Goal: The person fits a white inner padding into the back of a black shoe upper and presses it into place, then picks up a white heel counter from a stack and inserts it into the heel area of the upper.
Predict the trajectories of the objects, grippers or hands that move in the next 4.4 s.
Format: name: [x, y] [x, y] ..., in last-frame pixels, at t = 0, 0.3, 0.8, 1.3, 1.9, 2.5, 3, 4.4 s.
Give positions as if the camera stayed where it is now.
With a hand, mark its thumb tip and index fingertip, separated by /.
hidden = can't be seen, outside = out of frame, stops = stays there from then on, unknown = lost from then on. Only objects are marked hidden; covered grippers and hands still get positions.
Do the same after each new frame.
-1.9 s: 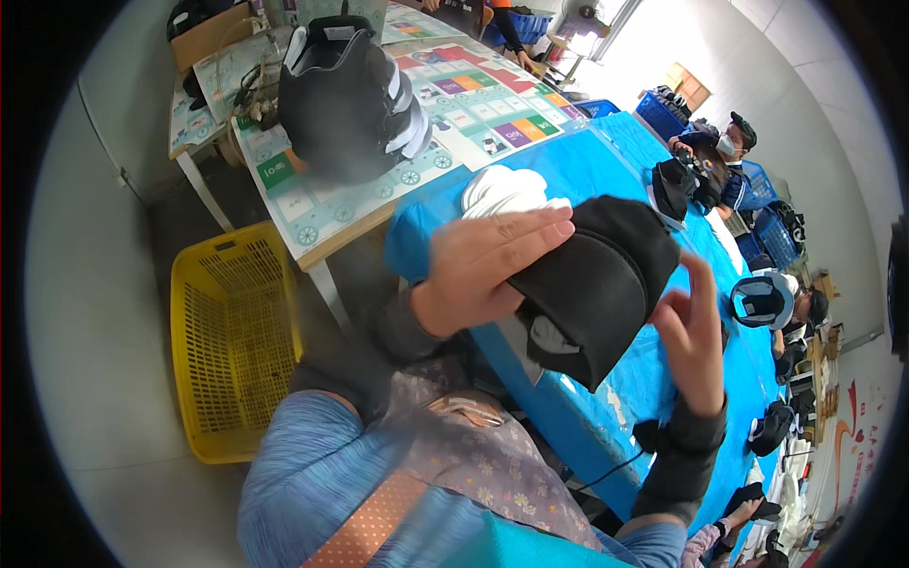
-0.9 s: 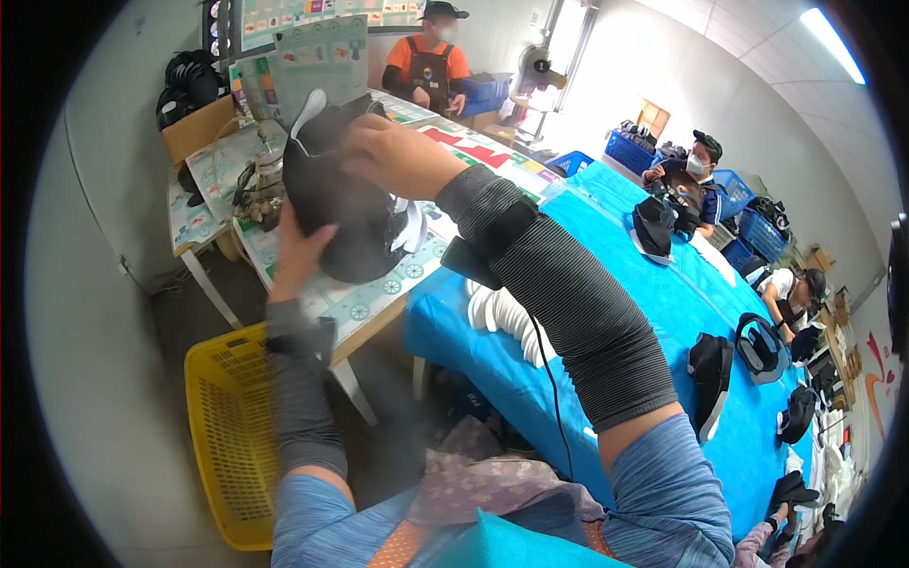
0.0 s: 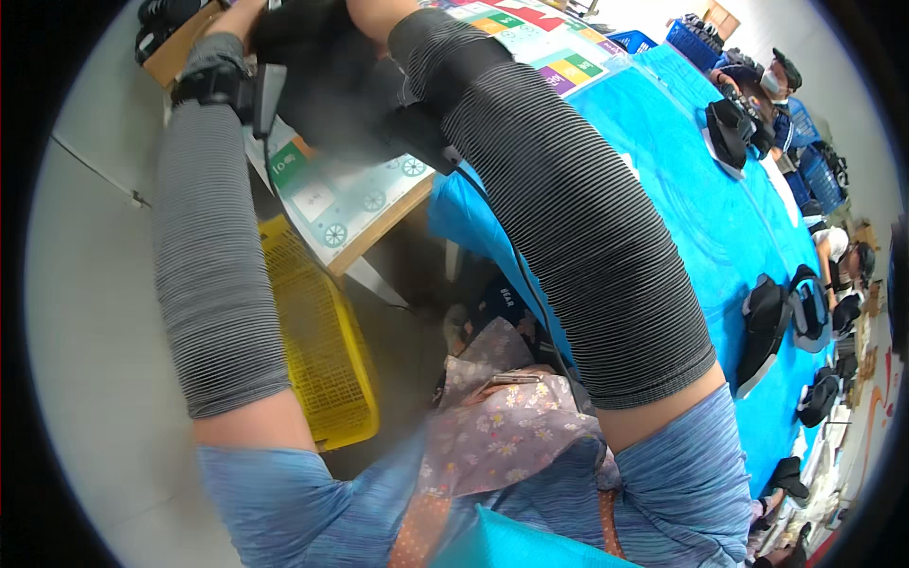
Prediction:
black shoe upper: [324, 78] [335, 70] [363, 60] stops
white heel counter: hidden hidden [623, 233] [623, 233] [672, 294] [720, 398] [703, 385] [723, 447]
left hand: outside outside [466, 185]/[464, 164] [585, 234]/[586, 205] [625, 257]/[628, 245] [690, 340]/[689, 344] [688, 334]/[677, 353] [708, 438]/[738, 454]
right hand: outside [399, 32]/[418, 32] [675, 382]/[672, 359] [642, 420]/[640, 405] [760, 450]/[781, 440] [726, 416]/[750, 401] [713, 413]/[708, 397] [708, 452]/[706, 434]

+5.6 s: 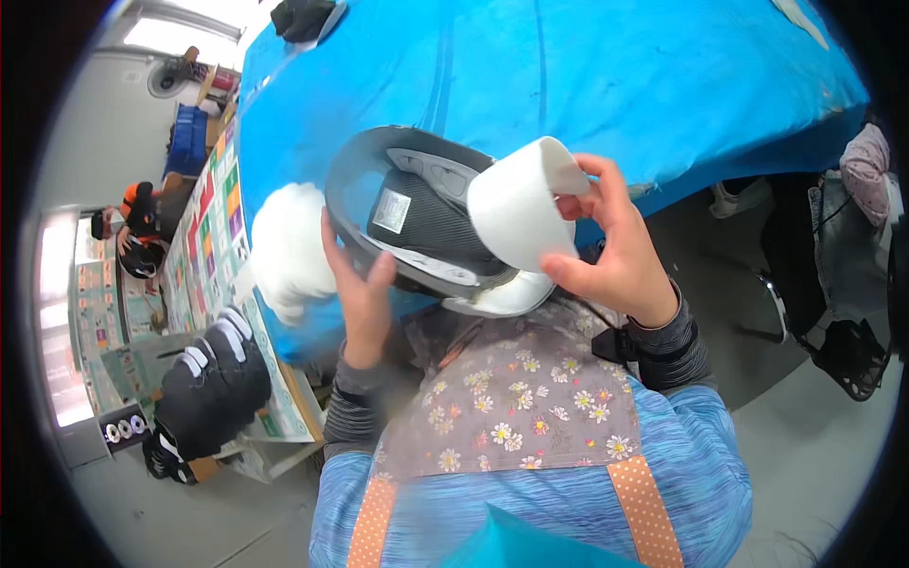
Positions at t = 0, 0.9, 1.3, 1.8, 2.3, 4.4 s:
white heel counter: [517, 203] [372, 212] [359, 207] [357, 208] [359, 206] hidden
black shoe upper with white toe lining: [429, 220] [438, 243] [436, 240] [435, 239] [434, 239] [449, 241]
left hand: [391, 253]/[327, 207] [332, 207]/[352, 173] [331, 206]/[360, 169] [330, 203]/[364, 167] [331, 205]/[363, 168] [375, 172]/[367, 166]
right hand: [535, 269]/[567, 168] [412, 271]/[430, 186] [401, 262]/[419, 178] [395, 264]/[422, 178] [394, 259]/[417, 177] [386, 268]/[396, 223]

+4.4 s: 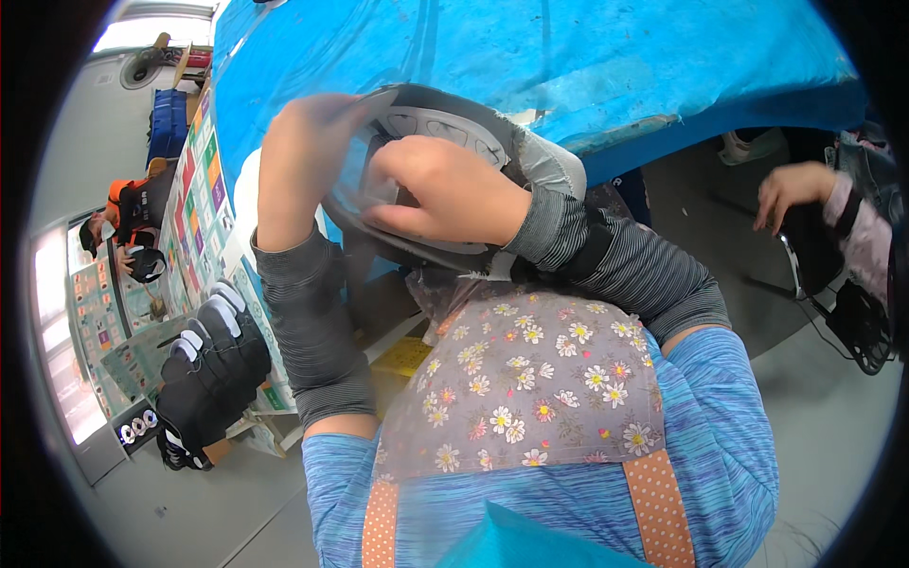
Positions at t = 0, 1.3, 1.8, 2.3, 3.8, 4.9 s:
black shoe upper with white toe lining: [447, 177] [438, 163] [472, 181] [451, 180] [492, 212] [402, 212]
left hand: [358, 106]/[349, 101] [295, 139]/[346, 106] [378, 128]/[373, 105] [342, 115]/[344, 90] [373, 166]/[378, 142] [350, 145]/[343, 143]
right hand: [376, 211]/[384, 159] [408, 213]/[373, 200] [425, 93]/[434, 81] [432, 96]/[418, 63] [413, 133]/[414, 97] [344, 109]/[375, 102]

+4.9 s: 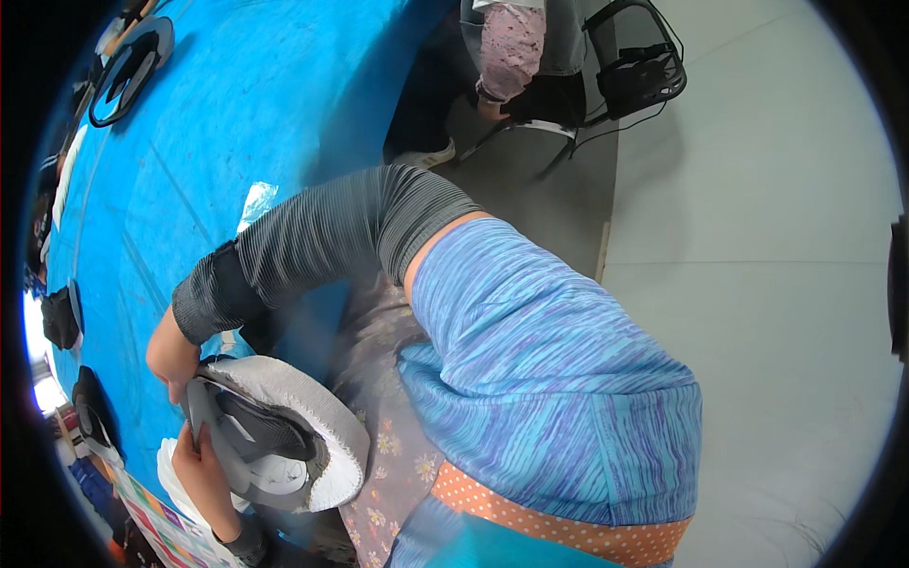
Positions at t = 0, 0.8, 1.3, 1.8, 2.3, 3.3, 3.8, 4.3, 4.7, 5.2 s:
black shoe upper with white toe lining: [270, 435] [271, 435] [274, 434] [289, 416] [283, 415] [292, 423] [276, 448] stops
left hand: [201, 425]/[198, 427] [188, 422]/[175, 415] [175, 410]/[171, 405] [184, 408]/[178, 404] [192, 406]/[186, 413] [185, 397]/[178, 401] [197, 423]/[177, 416] [196, 422]/[190, 429] [190, 433]/[183, 431] [185, 405]/[177, 405]
right hand: [177, 405]/[188, 381] [186, 407]/[182, 395] [192, 403]/[186, 389] [193, 394]/[186, 374] [192, 388]/[179, 379] [187, 372]/[184, 360] [182, 364]/[185, 348] [187, 360]/[188, 353] [185, 362]/[188, 348] [185, 367]/[180, 354]

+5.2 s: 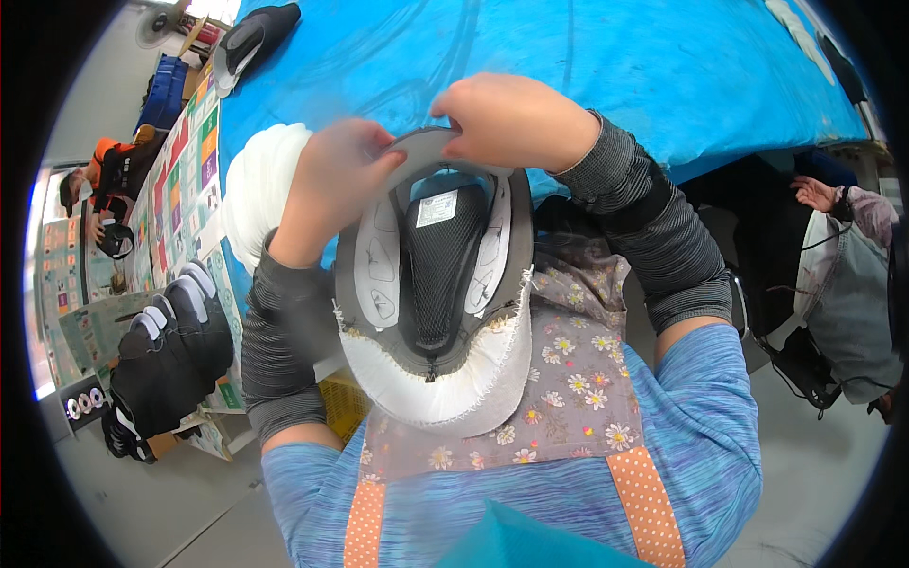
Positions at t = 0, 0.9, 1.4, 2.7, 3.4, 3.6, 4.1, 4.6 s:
black shoe upper with white toe lining: [435, 278] [441, 286] [442, 283] [443, 283] [445, 279] [446, 281] [443, 275] [387, 163]
left hand: [398, 152]/[387, 142] [408, 154]/[400, 134] [406, 156]/[396, 115] [385, 176]/[358, 179] [389, 178]/[357, 179] [387, 183]/[374, 167] [381, 179]/[362, 147] [289, 131]/[282, 89]
right hand: [448, 138]/[453, 123] [469, 141]/[474, 138] [495, 150]/[501, 144] [512, 171]/[536, 173] [500, 164]/[528, 160] [500, 167]/[523, 153] [479, 160]/[507, 140] [447, 77]/[462, 58]

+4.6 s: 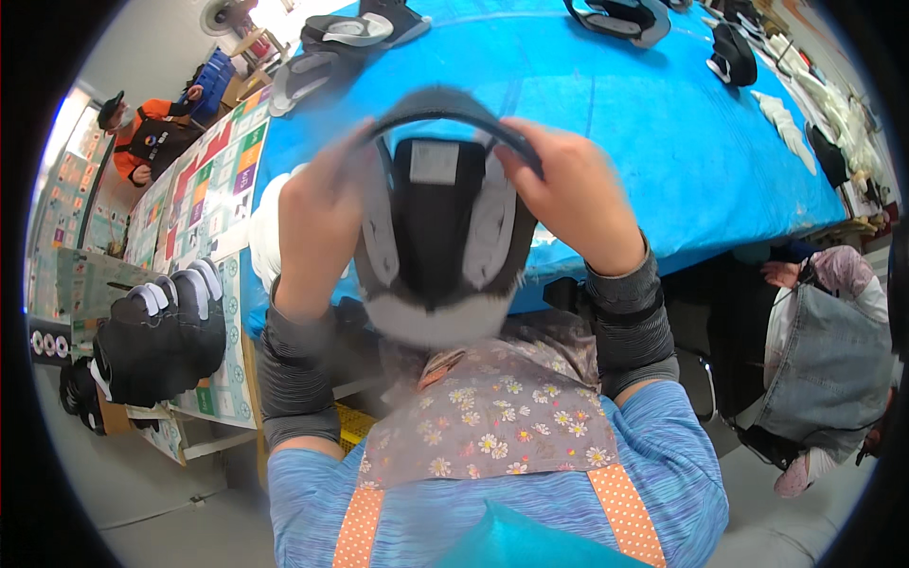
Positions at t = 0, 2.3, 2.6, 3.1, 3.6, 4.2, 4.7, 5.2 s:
black shoe upper with white toe lining: [440, 220] [426, 214] [444, 252] [453, 267] [448, 271] [447, 267] [394, 223] [240, 314]
left hand: [368, 171]/[371, 133] [370, 219]/[352, 182] [400, 228]/[387, 193] [413, 217]/[404, 190] [417, 210]/[414, 190] [395, 238]/[388, 222] [379, 225]/[380, 235] [228, 354]/[177, 335]
right hand: [499, 164]/[511, 151] [485, 177]/[482, 146] [475, 174]/[477, 156] [461, 193]/[467, 178] [447, 201]/[444, 184] [486, 214]/[505, 213] [387, 231]/[419, 248] [249, 234]/[240, 212]

